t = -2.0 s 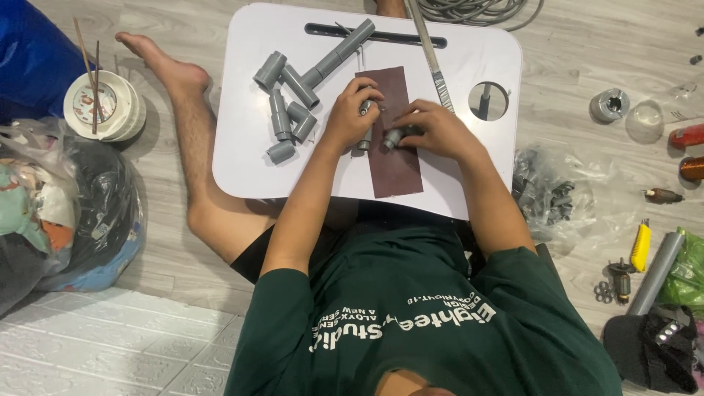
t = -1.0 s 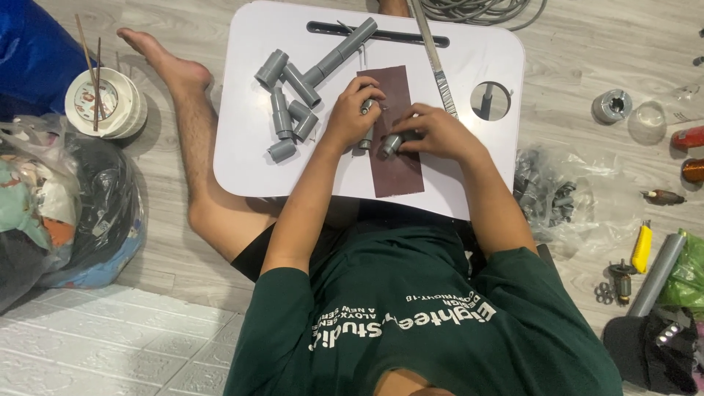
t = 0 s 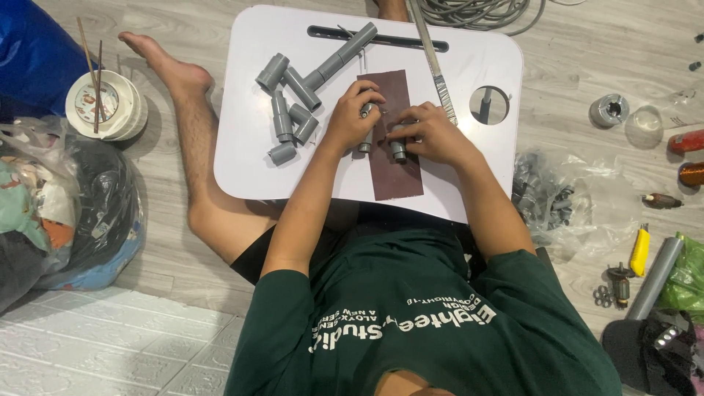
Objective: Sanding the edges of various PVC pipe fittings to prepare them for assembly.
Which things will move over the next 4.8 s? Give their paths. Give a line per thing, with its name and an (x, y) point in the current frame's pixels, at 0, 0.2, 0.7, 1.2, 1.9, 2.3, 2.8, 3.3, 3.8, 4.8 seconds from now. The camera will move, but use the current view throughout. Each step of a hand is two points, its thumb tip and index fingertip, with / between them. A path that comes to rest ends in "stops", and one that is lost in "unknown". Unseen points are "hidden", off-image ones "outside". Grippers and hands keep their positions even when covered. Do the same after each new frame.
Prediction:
grey PVC elbow fitting: (398, 145) (403, 134) stops
right hand: (407, 146)/(392, 136) (411, 141)/(397, 129) stops

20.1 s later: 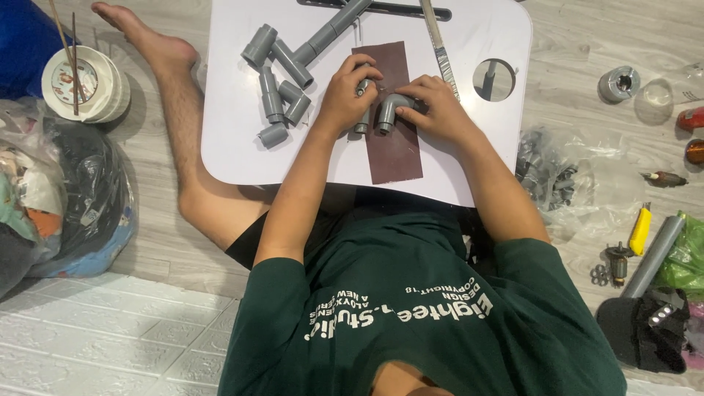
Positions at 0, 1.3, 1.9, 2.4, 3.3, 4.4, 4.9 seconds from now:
grey PVC elbow fitting: (393, 106) (392, 111) (398, 99) (393, 111) (389, 121) (393, 109) (397, 102)
right hand: (397, 113)/(396, 95) (400, 118)/(396, 98) (405, 112)/(412, 92) (400, 120)/(400, 99) (399, 130)/(397, 109) (401, 119)/(404, 98) (406, 111)/(410, 93)

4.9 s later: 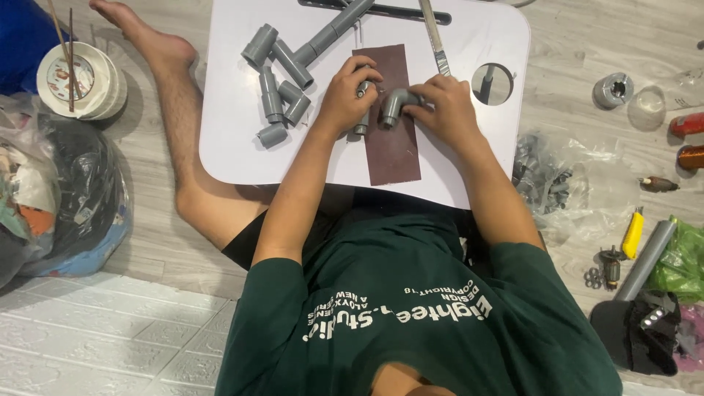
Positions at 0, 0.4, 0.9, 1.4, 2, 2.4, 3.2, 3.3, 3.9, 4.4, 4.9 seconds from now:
grey PVC elbow fitting: (397, 101) (392, 121) (394, 107) (392, 99) (387, 122) (388, 127) (408, 87) (402, 76) (392, 68) (403, 55) (403, 56)
left hand: (372, 89)/(380, 84) (372, 89)/(379, 83) (372, 89)/(379, 84) (372, 88)/(379, 81) (373, 86)/(379, 80) (375, 85)/(380, 79) (374, 85)/(381, 77) (374, 85)/(380, 78) (371, 85)/(376, 70) (371, 86)/(375, 59) (370, 88)/(373, 53)
right hand: (406, 110)/(410, 93) (403, 127)/(399, 108) (401, 118)/(406, 97) (403, 109)/(404, 90) (399, 130)/(396, 110) (401, 134)/(394, 115) (418, 90)/(421, 74) (412, 79)/(421, 65) (393, 99)/(398, 56) (395, 78)/(407, 40) (397, 81)/(407, 42)

